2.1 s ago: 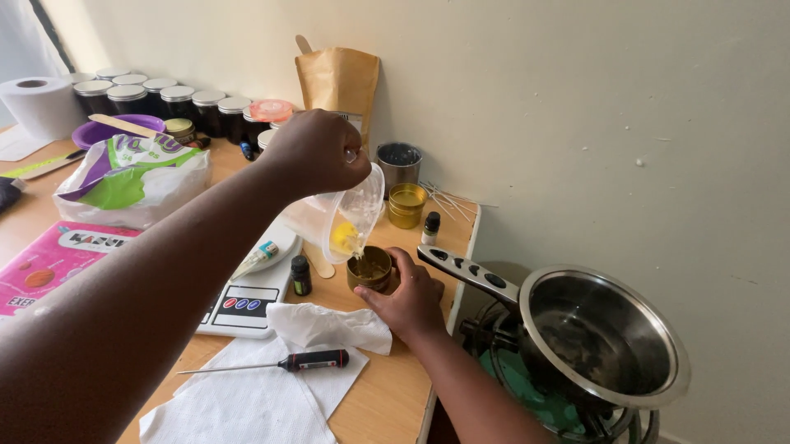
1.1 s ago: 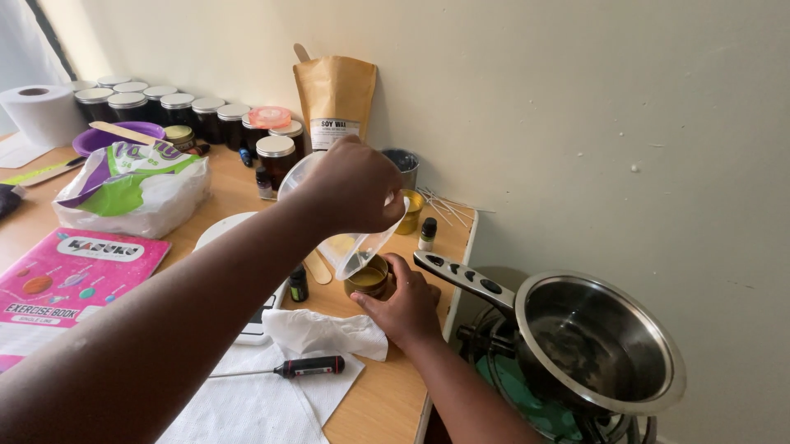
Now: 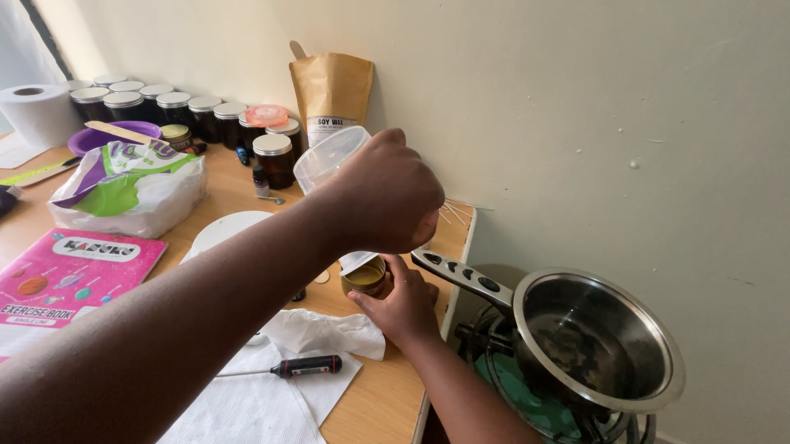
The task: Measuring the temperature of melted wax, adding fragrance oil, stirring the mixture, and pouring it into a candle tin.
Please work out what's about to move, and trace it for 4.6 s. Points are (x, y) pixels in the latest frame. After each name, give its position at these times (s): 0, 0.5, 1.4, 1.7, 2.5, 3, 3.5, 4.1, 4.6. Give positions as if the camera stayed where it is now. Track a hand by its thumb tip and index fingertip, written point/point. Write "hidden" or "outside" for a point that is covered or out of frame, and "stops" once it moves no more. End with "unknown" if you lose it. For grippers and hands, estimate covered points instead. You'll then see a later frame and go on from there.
clear plastic measuring jug: (336, 166) (341, 169) (361, 174) (362, 177) (353, 181) stops
dark gold candle tin: (365, 277) (365, 280) (363, 289) hidden hidden hidden hidden hidden (377, 292)
left hand: (429, 217)/(404, 215) (426, 231)/(396, 231) (411, 253)/(397, 251) (415, 251)/(407, 251) (402, 249)/(391, 253) (407, 252)/(392, 253) (412, 249)/(394, 253) (406, 260)/(397, 255) (408, 266)/(392, 256)
right hand: (353, 295)/(378, 257) (354, 296)/(379, 268) (352, 293)/(379, 274) (351, 294)/(378, 275) (347, 294)/(377, 280) (349, 293)/(376, 281) (351, 294)/(378, 282) (352, 292)/(378, 274) (356, 285)/(378, 281)

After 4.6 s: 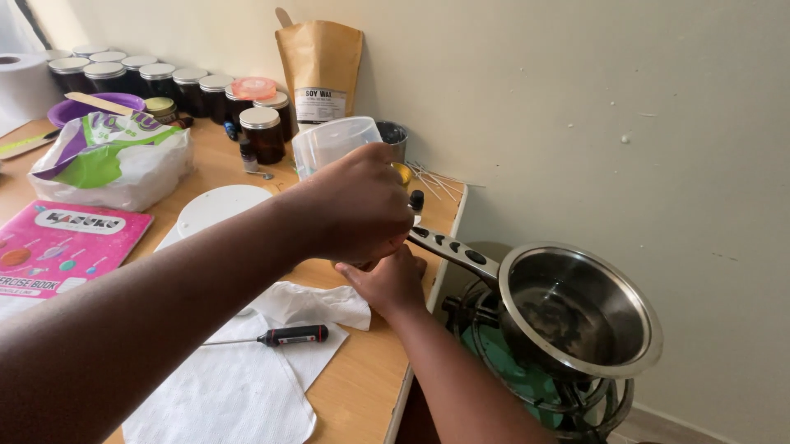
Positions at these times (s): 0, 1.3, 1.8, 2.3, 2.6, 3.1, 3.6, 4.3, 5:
clear plastic measuring jug: (336, 148) (331, 140) (324, 207) (306, 178) (292, 173) (207, 155) (186, 152) (199, 161) (210, 162)
dark gold candle tin: (363, 265) (354, 259) (352, 246) stops
left hand: (390, 236)/(375, 226) (385, 226)/(373, 213) (330, 172)/(302, 175) (264, 130)/(252, 160) (241, 131)/(234, 161) (123, 133)/(126, 144) (95, 132)/(93, 146) (117, 141)/(122, 150) (108, 129)/(84, 135)
right hand: (341, 257)/(363, 254) (338, 264)/(375, 239) (338, 267)/(379, 214) (339, 267)/(379, 218) stops

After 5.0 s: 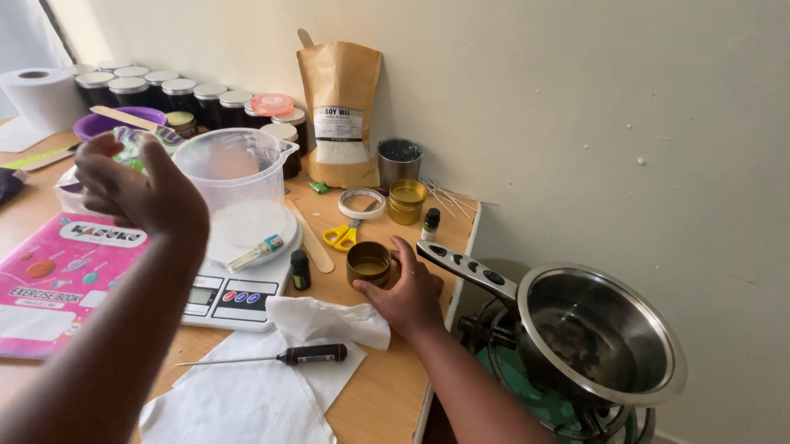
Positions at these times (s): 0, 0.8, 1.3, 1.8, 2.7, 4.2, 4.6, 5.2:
dark gold candle tin: (368, 264) (367, 253) (367, 253) (367, 253) (365, 251) (446, 224) stops
small oil bottle with white label and black cap: (430, 226) (430, 226) (428, 220) (357, 196) (328, 200) stops
crumpled white tissue: (328, 321) (328, 321) (328, 321) (328, 321) (328, 321) (328, 321) (328, 321) (355, 300)
left hand: (144, 150)/(121, 155) (346, 237)/(348, 241) (396, 266)/(371, 293) (399, 265)/(375, 291) (373, 269)/(359, 287) (370, 266)/(355, 288) (371, 266)/(355, 290) (327, 245)/(326, 278)
right hand: (358, 283)/(393, 238) (377, 266)/(392, 244) (426, 224)/(423, 212) (358, 199)/(356, 186) (379, 279)/(345, 245) (452, 238)/(439, 206) (441, 239)/(437, 205) (369, 315)/(367, 313)

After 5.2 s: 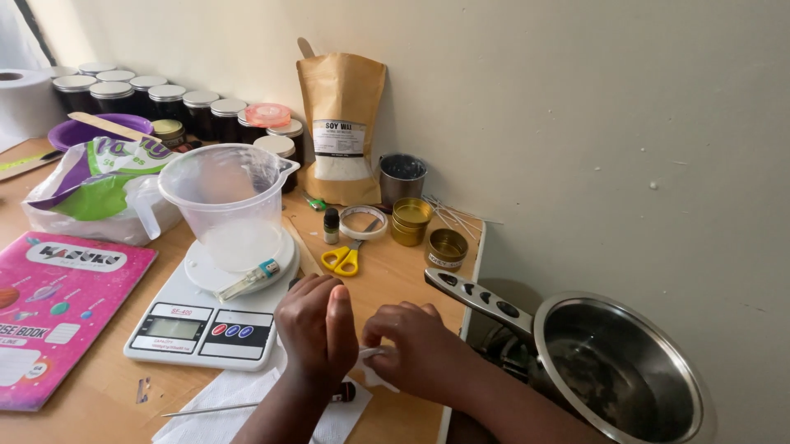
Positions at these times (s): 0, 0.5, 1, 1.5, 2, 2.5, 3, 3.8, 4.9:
crumpled white tissue: (375, 366) (396, 305) (367, 271) (438, 307) (391, 316) (384, 324) (441, 359) (382, 375) (350, 381)
black-handled probe thermometer: (337, 393) (337, 393) (337, 393) (337, 393) (337, 393) (337, 393) (323, 391) (360, 235) (327, 243)
left hand: (335, 288)/(332, 322) (297, 271)/(322, 308) (301, 272)/(325, 307) (336, 232)/(351, 283) (369, 274)/(387, 291) (380, 302)/(375, 302) (321, 399)/(322, 385) (359, 228)/(351, 232) (249, 431)/(260, 401)
right hand: (375, 358)/(374, 356) (391, 362)/(397, 336) (390, 324)/(361, 292) (426, 367)/(422, 326) (414, 333)/(410, 304) (397, 328)/(382, 321) (466, 319)/(443, 328) (392, 389)/(399, 389) (374, 359)/(351, 358)

